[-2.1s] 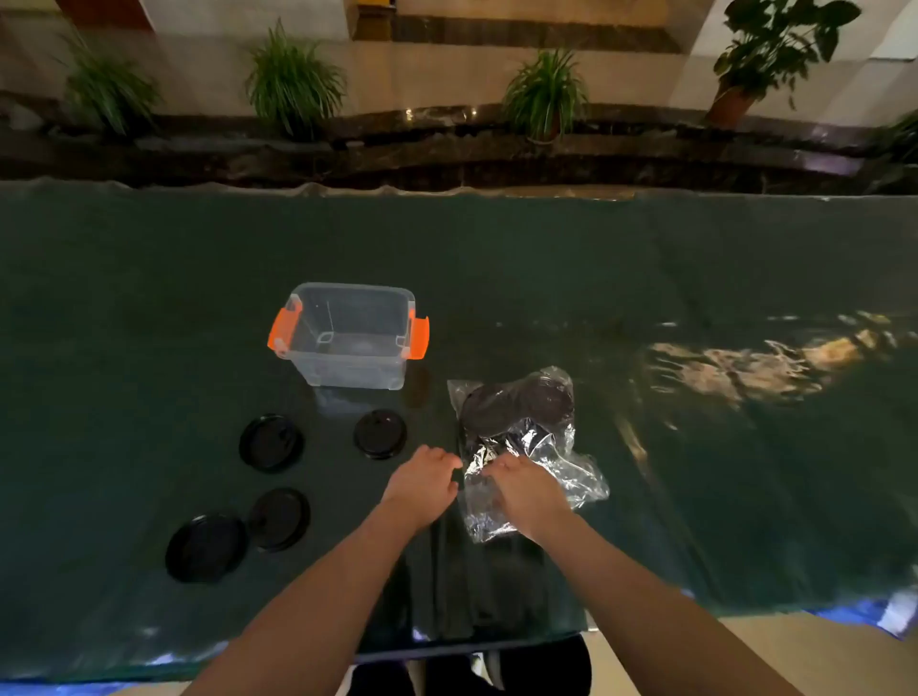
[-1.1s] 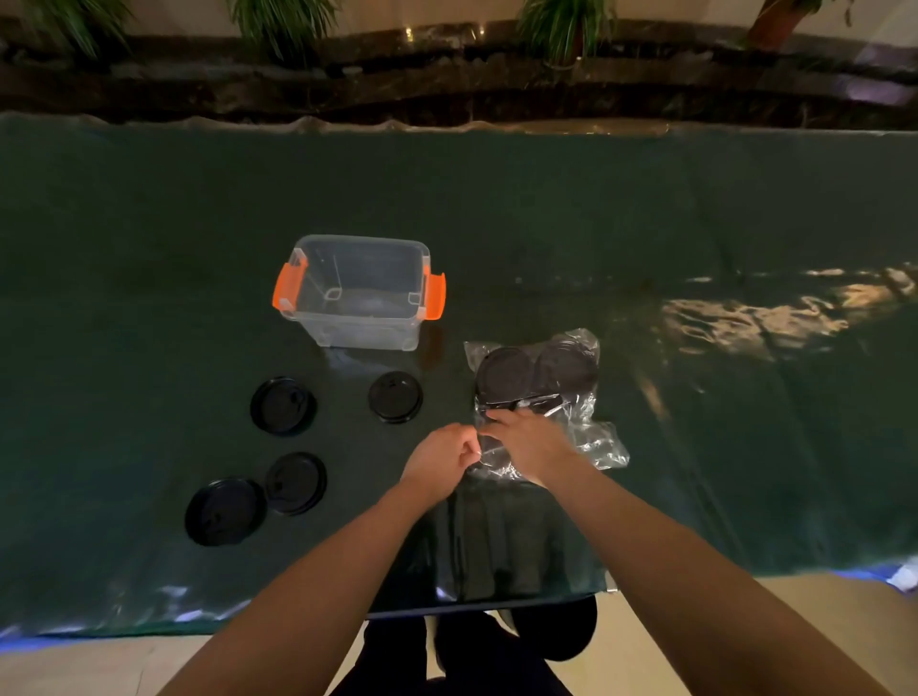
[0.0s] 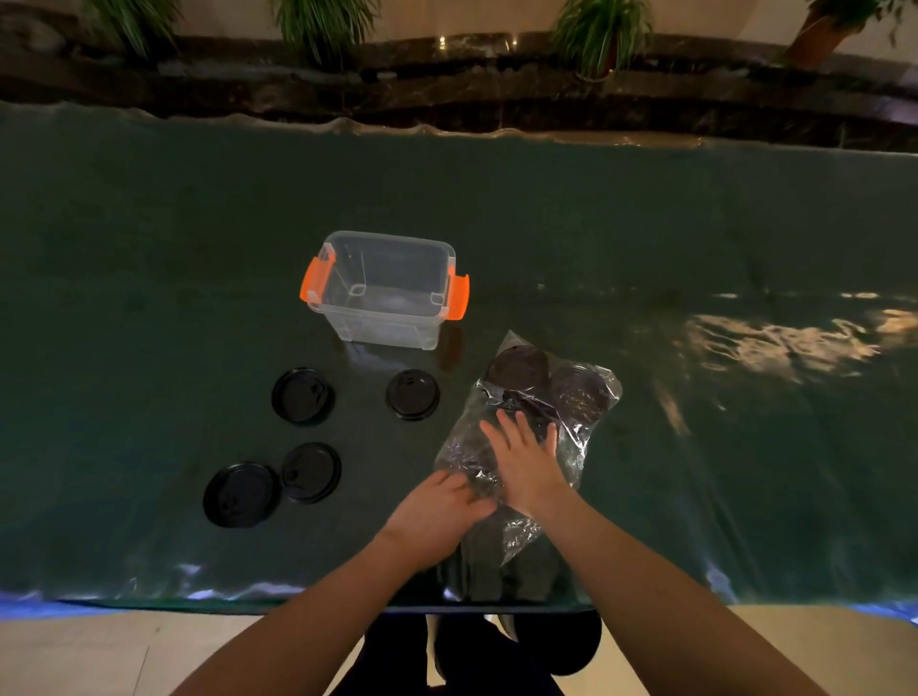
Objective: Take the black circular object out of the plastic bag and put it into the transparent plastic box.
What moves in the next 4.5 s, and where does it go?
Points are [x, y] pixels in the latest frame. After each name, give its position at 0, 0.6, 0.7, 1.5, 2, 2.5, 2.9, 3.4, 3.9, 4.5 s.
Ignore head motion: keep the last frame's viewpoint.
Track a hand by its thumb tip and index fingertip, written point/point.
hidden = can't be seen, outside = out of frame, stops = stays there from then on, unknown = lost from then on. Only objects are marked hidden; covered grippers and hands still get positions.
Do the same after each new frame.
clear plastic bag: [528, 438] [520, 426] [516, 426] [511, 439] [510, 443] [531, 422] [534, 408] [524, 431] stops
stack of black lids: [516, 375] [516, 375] [516, 375] [516, 375] [516, 375] [516, 375] [516, 375] [507, 387] [508, 395] [505, 404]
left hand: [449, 532]/[475, 520] [476, 490]/[481, 471] [480, 488]/[483, 463] [454, 508]/[470, 501] [440, 506]/[447, 495] [484, 397]/[484, 418] [516, 380]/[517, 394] [501, 380]/[518, 387] [498, 382]/[518, 388] [493, 388]/[520, 395]
right hand: [504, 487]/[489, 415] [518, 446]/[508, 409] [496, 460]/[502, 420] [514, 503]/[511, 480] [518, 489]/[510, 471] [494, 507]/[490, 477] [505, 432]/[504, 439] [519, 391]/[518, 366] [518, 392]/[520, 369] [525, 371]/[520, 388]

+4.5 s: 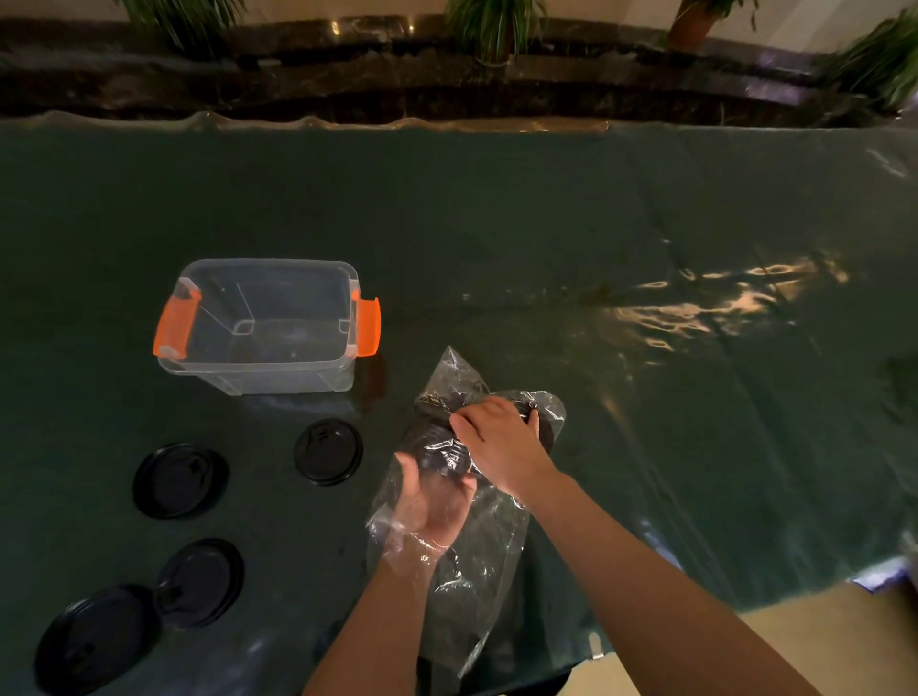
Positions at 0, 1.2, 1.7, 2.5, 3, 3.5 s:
clear plastic bag: [466, 509] [457, 506] [447, 512] [433, 538] [382, 426] [382, 426]
stack of black lids: [440, 445] [428, 471] [443, 537] [245, 447] [244, 305] [244, 319]
left hand: [422, 442]/[456, 438] [399, 470]/[447, 462] [432, 538]/[438, 537] [250, 411]/[224, 408] [250, 294]/[226, 275] [257, 320]/[242, 287]
right hand: [458, 412]/[455, 429] [447, 426]/[448, 438] [454, 423]/[450, 436] [410, 410]/[403, 391] [255, 335]/[254, 308] [266, 346]/[257, 337]

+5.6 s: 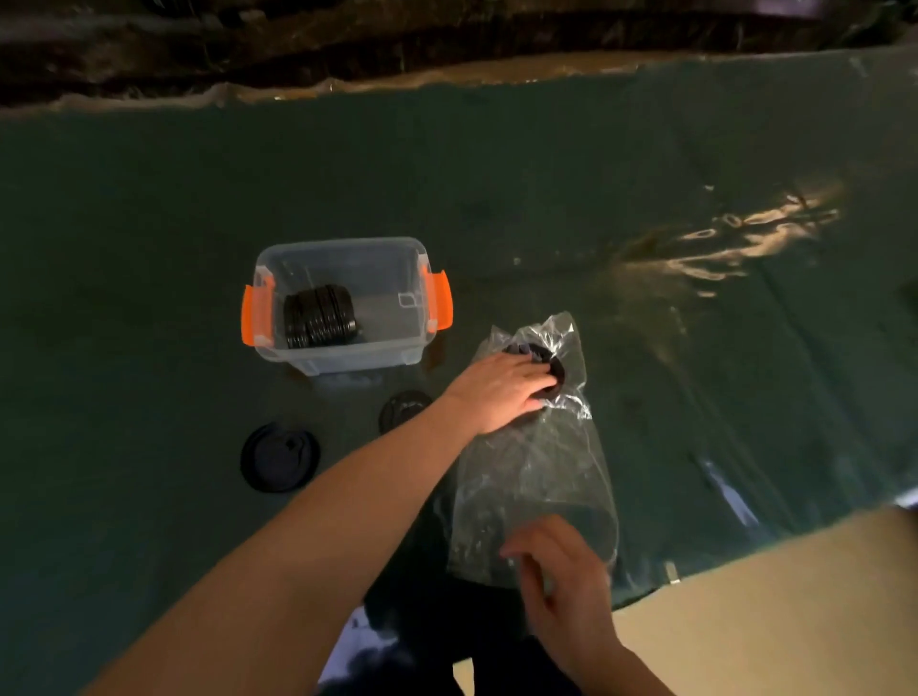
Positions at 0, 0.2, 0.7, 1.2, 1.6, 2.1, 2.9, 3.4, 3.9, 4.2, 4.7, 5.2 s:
stack of black lids: [534, 373] [531, 376] [526, 374] [532, 378] [536, 400] [532, 414] [524, 464] [482, 608] [386, 332] [360, 274] [352, 279] [352, 273]
left hand: [544, 401]/[553, 374] [546, 398]/[554, 374] [539, 385]/[549, 370] [541, 384]/[541, 355] [544, 378]/[543, 355] [525, 380]/[521, 382] [531, 379]/[533, 388] [512, 399]/[516, 377] [315, 346]/[330, 336] [338, 327]/[356, 308] [315, 326]/[335, 319] [298, 315]/[305, 323]
right hand: [529, 550]/[507, 554] [518, 541]/[494, 521] unknown

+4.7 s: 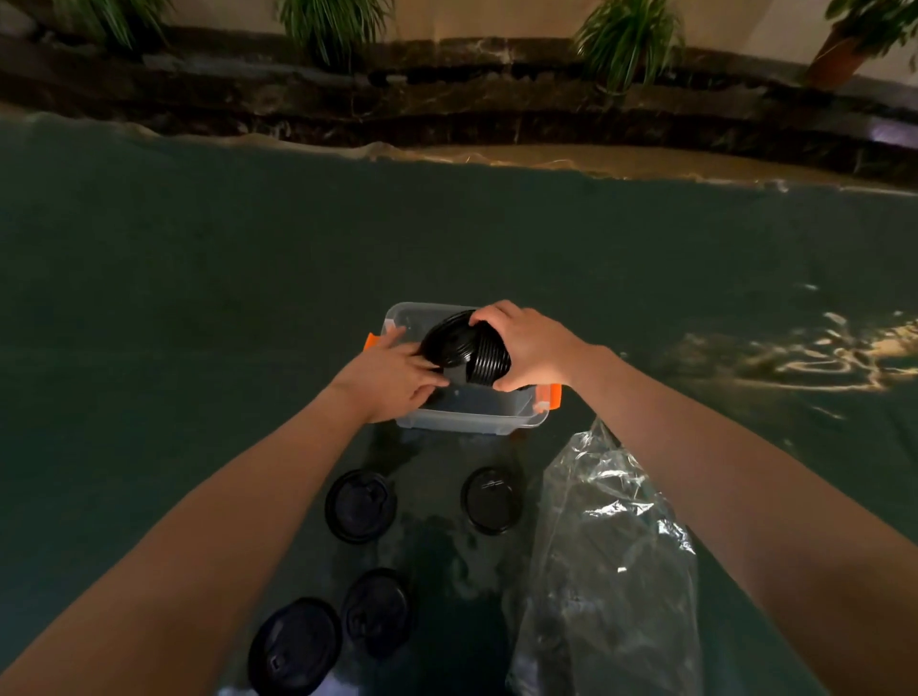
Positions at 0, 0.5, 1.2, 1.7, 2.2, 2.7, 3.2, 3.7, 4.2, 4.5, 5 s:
stack of black lids: [476, 349] [481, 344] [480, 353] [487, 345] [489, 357] [467, 368] [462, 376] [482, 380] stops
left hand: [434, 387]/[449, 382] [420, 373]/[424, 382] [424, 365]/[417, 389] [434, 342]/[431, 356] [460, 373]/[443, 356] [437, 384]/[436, 351] [456, 389]/[447, 324] [445, 399]/[453, 337] [461, 385]/[493, 366] [478, 392]/[492, 364] [389, 518]/[379, 495]
right hand: [499, 391]/[473, 322] [509, 388]/[486, 329] [506, 390]/[482, 341] [513, 383]/[491, 334] [511, 394]/[475, 343] [492, 397]/[456, 345] [453, 414]/[443, 344] [497, 366]/[505, 340] [510, 377]/[502, 351] [525, 453]/[506, 437] [479, 537]/[469, 474]

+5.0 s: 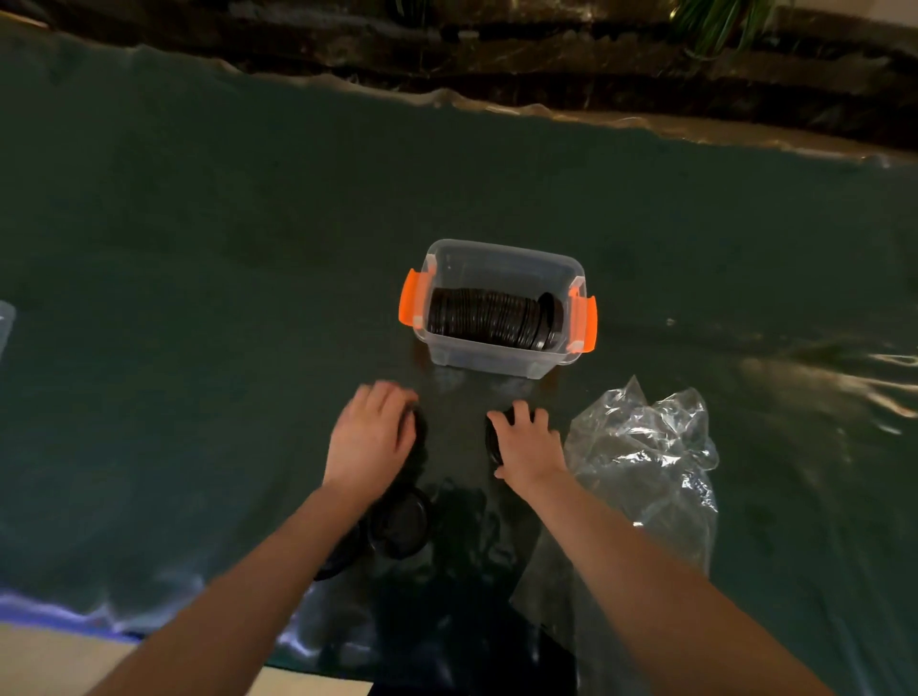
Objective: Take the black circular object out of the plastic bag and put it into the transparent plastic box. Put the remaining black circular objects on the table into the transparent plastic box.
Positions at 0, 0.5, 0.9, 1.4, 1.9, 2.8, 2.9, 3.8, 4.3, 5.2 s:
black cup lid: [407, 431] [407, 431] [407, 431] [407, 431] [412, 415] [474, 436] [480, 425] hidden hidden hidden
black cup lid: [506, 438] [388, 523] [388, 526] [408, 507] [456, 483] [496, 432] [501, 422] [571, 315] [571, 288] [566, 313]
black cup lid: [399, 522] [399, 522] [387, 526] [405, 505] [450, 481] [487, 433] [491, 422] hidden hidden hidden
black cup lid: [339, 552] [333, 520] [319, 541] [330, 517] [399, 413] [461, 435] [468, 425] hidden hidden hidden
left hand: [418, 431]/[411, 411] [355, 555]/[342, 504] [286, 537]/[275, 513] [361, 538]/[327, 479] [423, 442]/[399, 378] [469, 419]/[474, 396] [477, 417]/[480, 389] [565, 282]/[579, 293] [541, 245]/[574, 270] [561, 255]/[586, 280]
right hand: [500, 470]/[497, 412] [388, 565]/[376, 493] [403, 555]/[372, 494] [404, 544]/[395, 475] [435, 516]/[447, 449] [463, 455]/[478, 395] [466, 453]/[481, 386] [547, 330]/[591, 282] [554, 316]/[576, 258] [561, 265]/[554, 278]

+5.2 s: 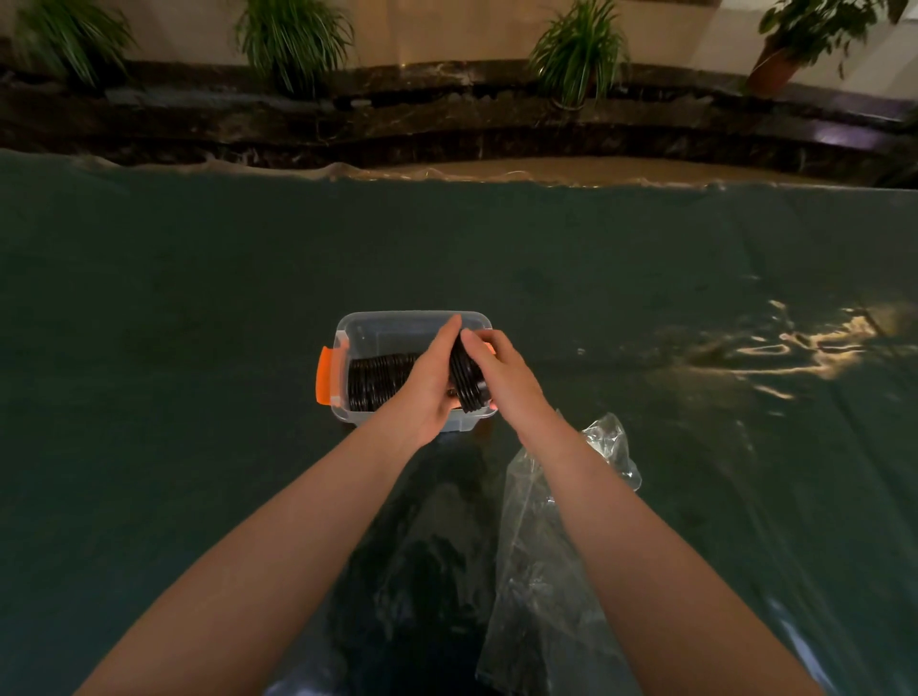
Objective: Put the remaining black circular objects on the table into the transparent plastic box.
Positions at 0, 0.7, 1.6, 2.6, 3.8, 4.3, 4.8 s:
clear plastic bag: [552, 560] [552, 560] [552, 560] [552, 560] [552, 560] [552, 560] [578, 574]
stack of black lids: [422, 375] [422, 375] [434, 379] [418, 374] [433, 386] [442, 391] [442, 391]
black cup lid: [473, 373] [519, 338] [483, 345] hidden hidden hidden hidden
left hand: [459, 321]/[488, 338] [465, 359]/[469, 360] [459, 401]/[458, 358] [453, 397]/[445, 353] [432, 407]/[422, 360] [434, 391]/[428, 377] [498, 460]/[504, 434]
right hand: [457, 333]/[456, 342] [534, 345]/[536, 313] [491, 350]/[504, 329] [444, 376]/[453, 342] [455, 392]/[445, 340] [585, 399]/[593, 384] [636, 449]/[625, 442]

